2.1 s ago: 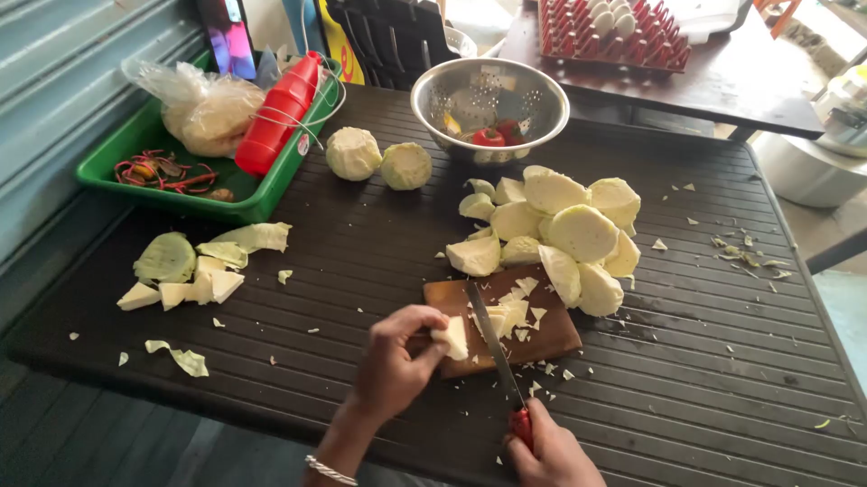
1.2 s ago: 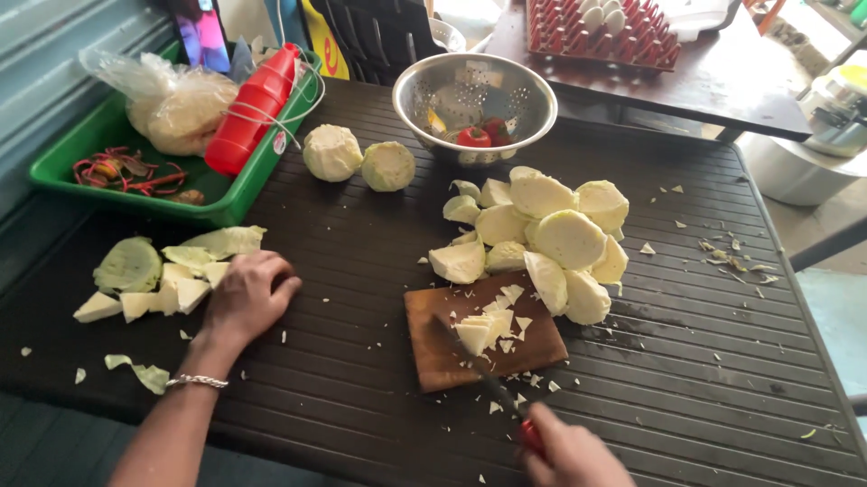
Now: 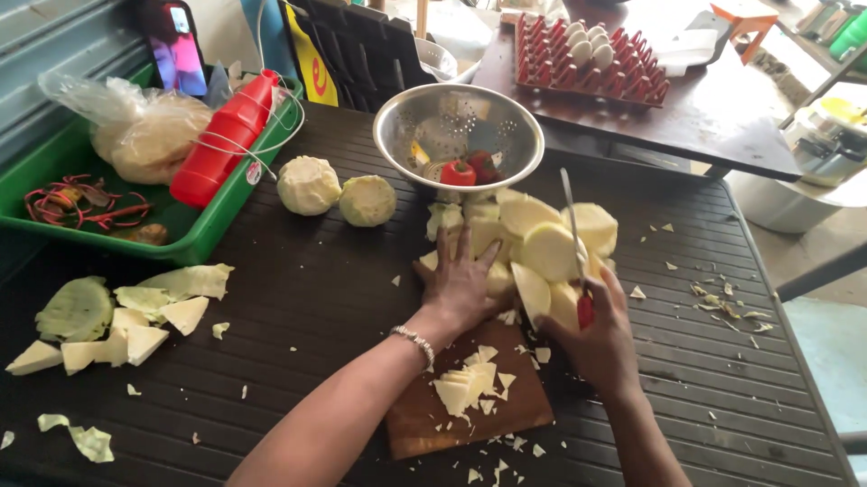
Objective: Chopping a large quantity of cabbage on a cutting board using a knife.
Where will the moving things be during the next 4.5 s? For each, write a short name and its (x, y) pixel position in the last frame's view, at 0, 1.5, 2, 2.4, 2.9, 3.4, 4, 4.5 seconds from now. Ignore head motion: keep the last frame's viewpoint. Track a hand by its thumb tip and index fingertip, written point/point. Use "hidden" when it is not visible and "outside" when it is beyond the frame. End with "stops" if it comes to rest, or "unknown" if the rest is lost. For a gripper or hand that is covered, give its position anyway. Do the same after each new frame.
red-handled knife: (577, 257) hidden hidden hidden (488, 398) (482, 413) outside (516, 310)
greenish peeled cabbage head: (367, 200) (367, 200) (358, 199) (382, 268) (446, 407) (447, 400) (433, 413) (422, 412)
heap of cabbage chunks: (528, 250) (512, 263) stops
left hand: (509, 305)/(497, 238) (427, 483)/(420, 436) (379, 231)/(348, 165) (390, 296)/(370, 237) (466, 457)/(441, 396) (461, 443)/(438, 390) (468, 467)/(424, 396) (410, 457)/(404, 402)

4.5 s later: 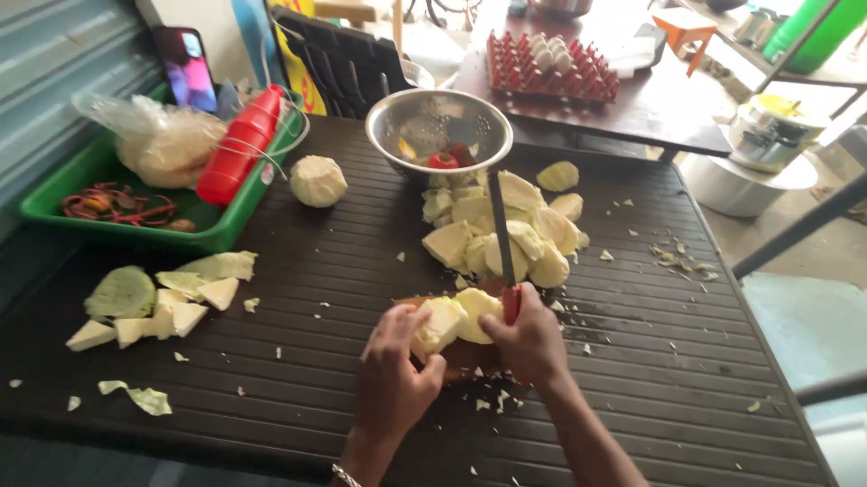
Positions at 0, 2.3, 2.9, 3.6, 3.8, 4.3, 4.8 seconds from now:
red-handled knife: (504, 250) (560, 347) (584, 210) (511, 311) (484, 339) (486, 357) (469, 385)
greenish peeled cabbage head: (438, 326) (440, 318) (447, 321) (462, 315) (463, 310) (464, 298) (460, 305)
yellow-green cabbage slice: hidden (475, 312) (518, 247) (514, 198) stops
left hand: (432, 353)/(425, 312) (468, 340)/(439, 317) (457, 347)/(442, 314) (457, 343)/(458, 314) (453, 341)/(460, 316) (449, 333)/(459, 310) (450, 333)/(452, 311)
right hand: (485, 314)/(512, 297) (535, 411)/(559, 411) (539, 240)/(556, 237) (514, 353)/(522, 348) (480, 393)/(498, 367) (505, 419)/(515, 394) (491, 436)/(499, 416)

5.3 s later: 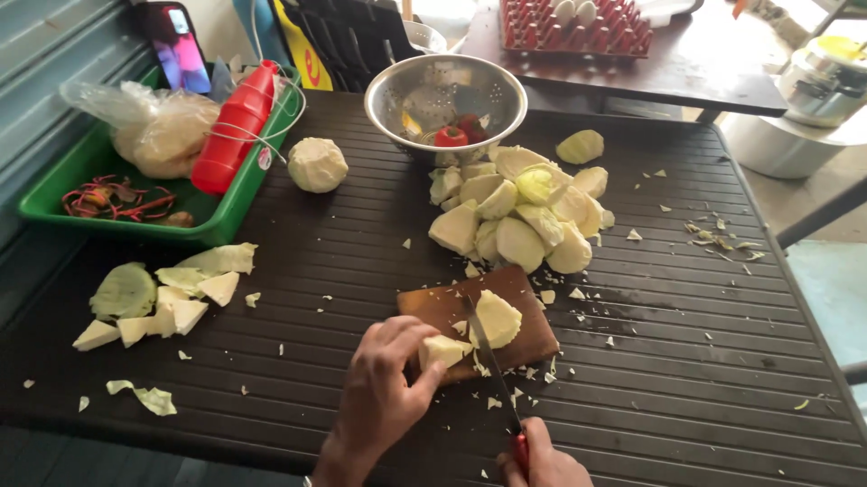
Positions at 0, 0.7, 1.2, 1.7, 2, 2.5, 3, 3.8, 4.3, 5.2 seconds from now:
red-handled knife: (499, 383) (479, 398) (483, 377) (484, 389) (463, 362) (454, 384) (462, 392) (452, 379) (458, 365) (589, 353)
greenish peeled cabbage head: (443, 352) (440, 359) (439, 360) (442, 359) (437, 357) (436, 356) (441, 358) (441, 357) (410, 352) (158, 292)
left hand: (437, 361)/(427, 329) (432, 354)/(452, 341) (436, 355)/(445, 344) (443, 358)/(441, 343) (443, 360)/(437, 344) (436, 365)/(433, 352) (441, 365)/(439, 352) (443, 369)/(437, 354) (412, 370)/(395, 343) (507, 321)/(498, 295)
right hand: (505, 460)/(522, 418) (493, 439)/(502, 411) (498, 433)/(506, 413) (501, 445)/(507, 412) (474, 411)/(482, 377) (467, 435)/(476, 409) (481, 442)/(490, 411) (466, 445)/(477, 404) (465, 438)/(473, 415) (561, 414)/(569, 405)

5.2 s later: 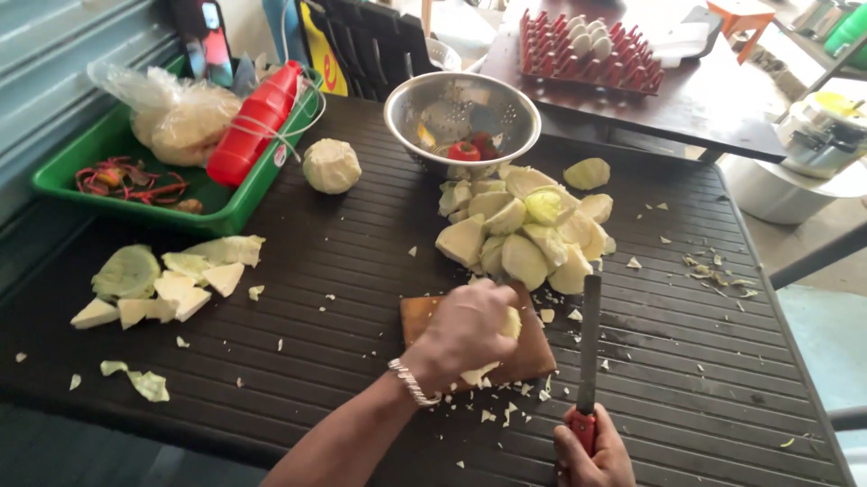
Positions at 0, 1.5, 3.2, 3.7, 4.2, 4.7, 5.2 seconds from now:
red-handled knife: (588, 372) (582, 362) hidden hidden hidden (487, 320) (489, 335)
pale peeled cabbage head: (331, 166) (331, 166) (331, 166) (333, 159) (459, 311) (450, 333) (449, 317)
left hand: (510, 334)/(502, 308) (493, 353)/(483, 345) (343, 234)/(323, 215) (345, 182)/(305, 140) (475, 353)/(442, 272) (475, 359)/(447, 305) (470, 343)/(447, 301)

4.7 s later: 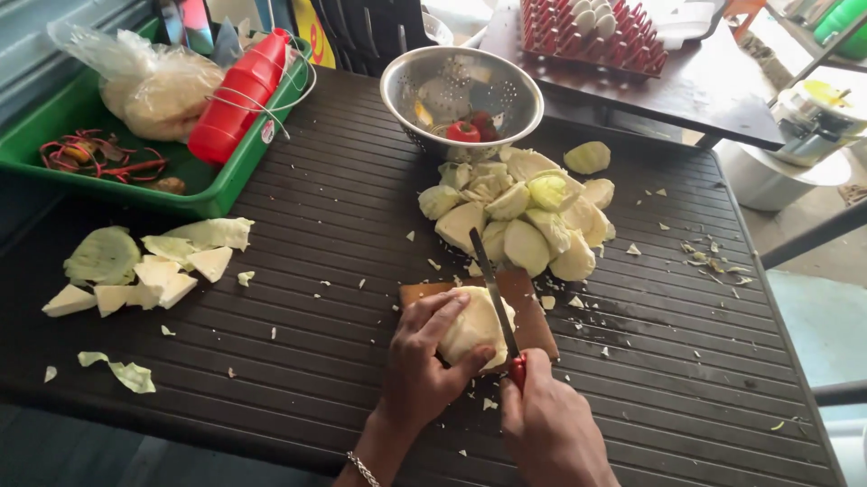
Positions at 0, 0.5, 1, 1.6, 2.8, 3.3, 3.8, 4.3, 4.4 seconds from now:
red-handled knife: (499, 308) (496, 322) (507, 386) (494, 401) hidden (471, 193) (545, 375) (509, 322) (505, 324)
pale peeled cabbage head: (474, 326) (471, 315) (473, 316) (474, 319) (324, 346) (335, 326) (490, 318) (491, 317) (489, 312)
thick rounded cabbage slice: hidden hidden hidden (501, 316) (475, 161) (485, 169) stops
left hand: (492, 351)/(463, 295) (485, 333)/(462, 289) (487, 332)/(460, 290) (479, 332)/(452, 292) (342, 374)/(316, 325) (342, 350)/(308, 305) (474, 349)/(490, 292) (499, 331)/(483, 313) (496, 328)/(481, 313)
right hand: (507, 382)/(524, 370) (527, 411)/(538, 382) (524, 435)/(532, 412) (507, 443)/(514, 414) (472, 186)/(474, 163) (484, 265)/(493, 253) (534, 447)/(553, 421) (512, 397)/(532, 374) (515, 404)/(534, 385)

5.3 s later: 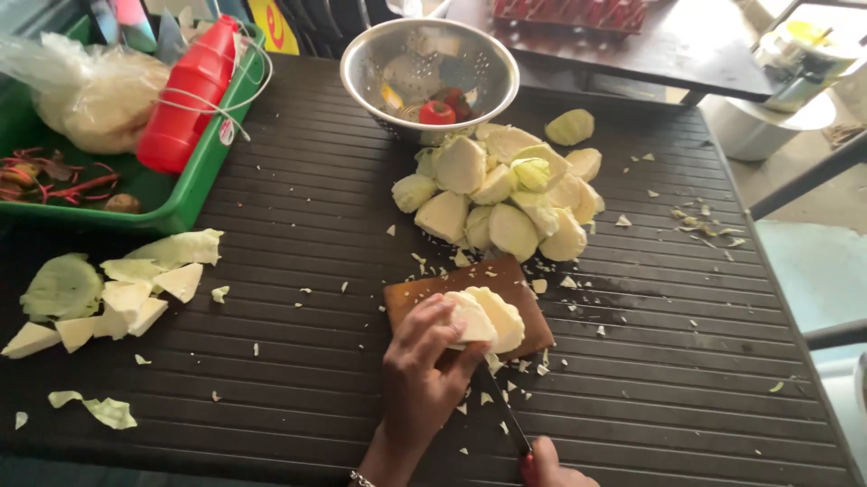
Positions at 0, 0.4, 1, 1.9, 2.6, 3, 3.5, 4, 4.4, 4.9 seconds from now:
red-handled knife: (507, 409) (577, 308) (598, 103) (534, 359) (498, 317) (488, 321) (444, 298) (483, 368) (475, 353) (474, 373)
pale peeled cabbage head: (465, 319) (432, 321) (432, 333) (467, 331) (483, 324) (478, 317) (475, 322) (432, 333) (434, 355) (434, 351)
pale oval cabbage slice: (500, 319) (500, 319) (520, 160) (508, 136) stops
left hand: (485, 343)/(461, 330) (441, 334)/(419, 319) (448, 345)/(419, 329) (474, 355)/(460, 314) (463, 338)/(478, 317) (471, 337)/(475, 308) (469, 345)/(478, 324) (437, 331)/(415, 310) (429, 353)/(432, 327) (426, 358)/(449, 329)
right hand: (532, 459)/(540, 451) (534, 385)/(564, 382) (528, 159)/(560, 161) (512, 421)/(527, 418) (500, 397)/(518, 364) (503, 401)/(515, 378) (478, 403)/(492, 357) (520, 409)/(529, 378) (497, 422)/(511, 401) (501, 437)/(507, 403)

